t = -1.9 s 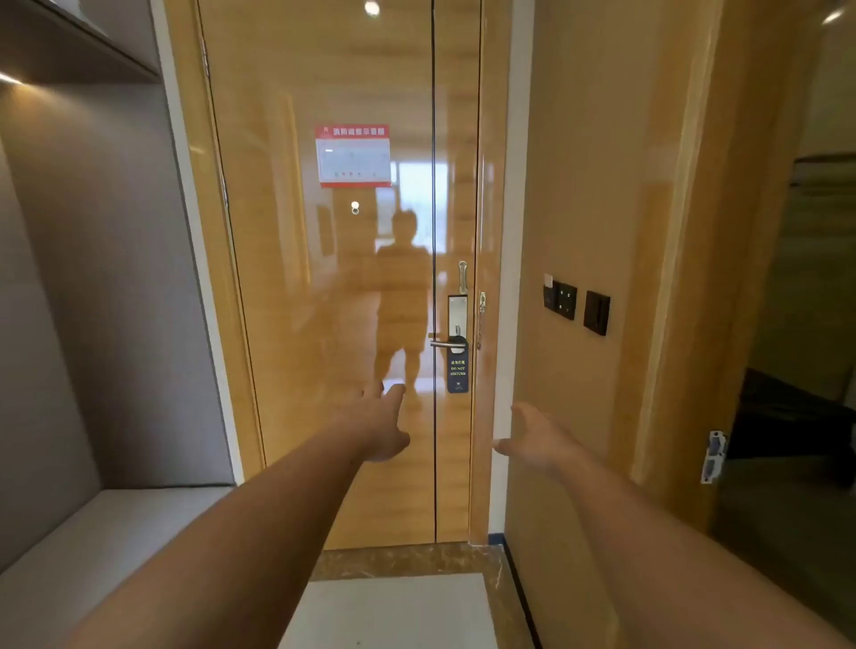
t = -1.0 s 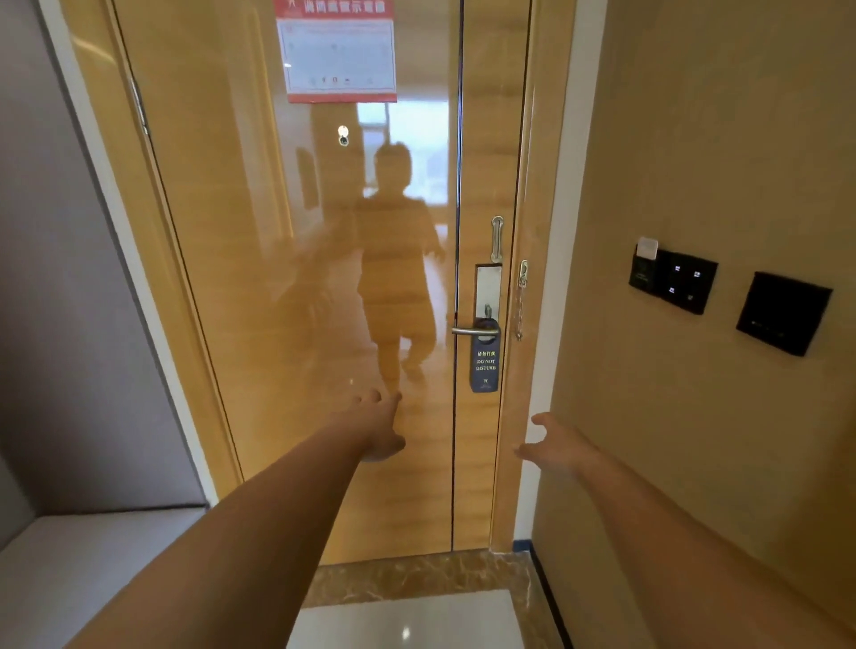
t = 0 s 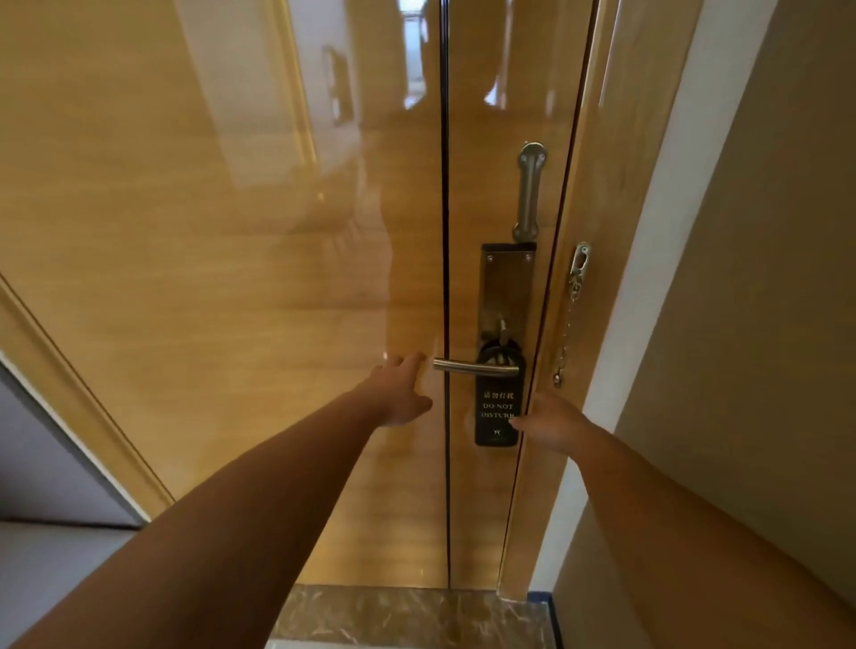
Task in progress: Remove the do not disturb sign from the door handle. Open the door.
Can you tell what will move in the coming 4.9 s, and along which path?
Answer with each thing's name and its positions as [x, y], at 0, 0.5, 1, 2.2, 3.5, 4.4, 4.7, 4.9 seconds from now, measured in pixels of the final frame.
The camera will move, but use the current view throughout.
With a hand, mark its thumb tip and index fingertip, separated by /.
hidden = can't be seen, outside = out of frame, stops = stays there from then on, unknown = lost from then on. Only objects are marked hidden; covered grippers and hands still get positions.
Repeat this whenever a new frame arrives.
dark blue do not disturb sign: [498, 397] [498, 397] [507, 422] [479, 428] [576, 464] [583, 615] outside outside
glossy wooden door: [308, 294] [308, 294] [308, 294] [308, 294] [366, 313] [266, 409] [193, 490] [113, 544]
left hand: [429, 400]/[422, 349] [447, 386]/[439, 340] [411, 410]/[413, 381] [458, 320]/[462, 350] [506, 371]/[505, 407] [476, 573]/[414, 602] outside outside
right hand: [505, 422]/[510, 411] [502, 399]/[509, 383] [509, 393]/[518, 401] [486, 373]/[474, 390] [561, 400]/[547, 425] [580, 509]/[546, 530] outside outside

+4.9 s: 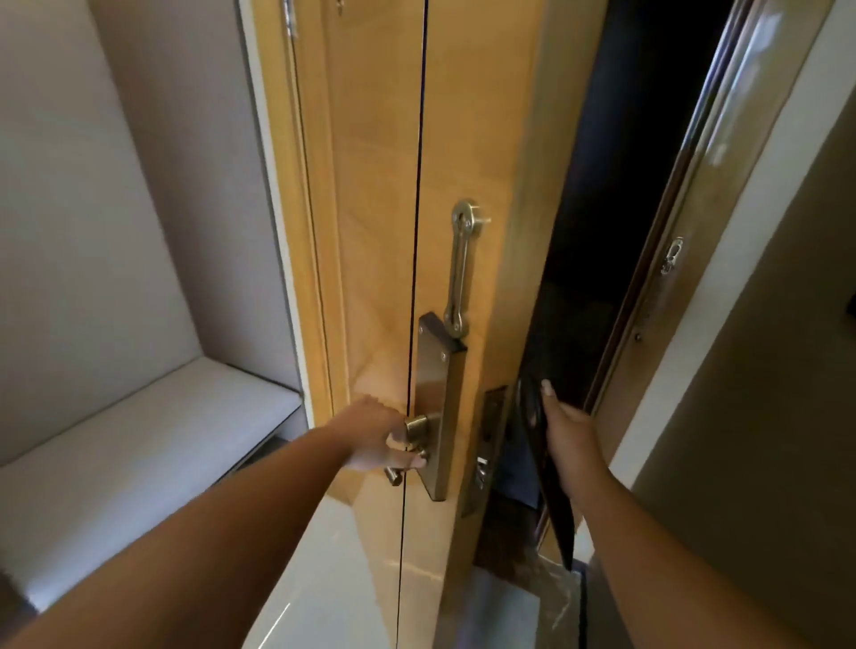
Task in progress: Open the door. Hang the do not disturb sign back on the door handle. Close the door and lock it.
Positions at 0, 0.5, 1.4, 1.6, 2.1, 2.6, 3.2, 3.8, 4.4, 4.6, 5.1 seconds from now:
dark blue do not disturb sign: [548, 468] [303, 482] [138, 419] [141, 417] [92, 486] [27, 497] [1, 510] [1, 510] [1, 510] hidden hidden
glossy wooden door: [408, 308] [277, 302] [116, 304] [110, 304] [97, 321] [87, 327] [128, 318] [200, 325] [377, 324] [401, 314] [453, 274]
left hand: [425, 460]/[406, 444] [164, 497]/[167, 449] outside outside outside outside outside outside [301, 458]/[325, 436] [353, 452]/[377, 440] [507, 445]/[498, 421]
right hand: [542, 382]/[520, 413] [287, 398]/[290, 440] [103, 382]/[105, 409] [105, 382]/[108, 412] [63, 462]/[72, 478] [41, 470]/[60, 489] [123, 418]/[116, 416] [201, 408]/[193, 403] [473, 392]/[465, 390] [541, 391]/[530, 391] [660, 413]/[648, 409]

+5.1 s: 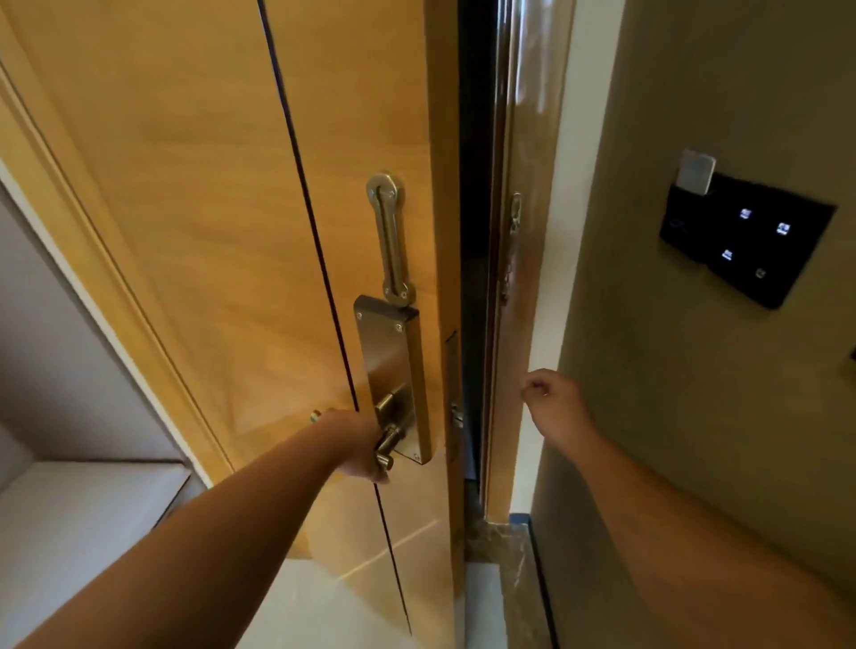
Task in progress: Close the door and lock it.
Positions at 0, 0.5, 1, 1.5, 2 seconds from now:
glossy wooden door: [281, 294] [325, 254] [354, 240] [371, 226] [376, 226]
left hand: [386, 477]/[373, 450] [437, 384]/[431, 371] [474, 335]/[465, 330] [472, 314]/[469, 313] [468, 311]/[466, 307]
right hand: [524, 386]/[512, 387] [514, 334]/[505, 332] [504, 315]/[495, 313] [514, 312]/[507, 313] [500, 308]/[494, 309]

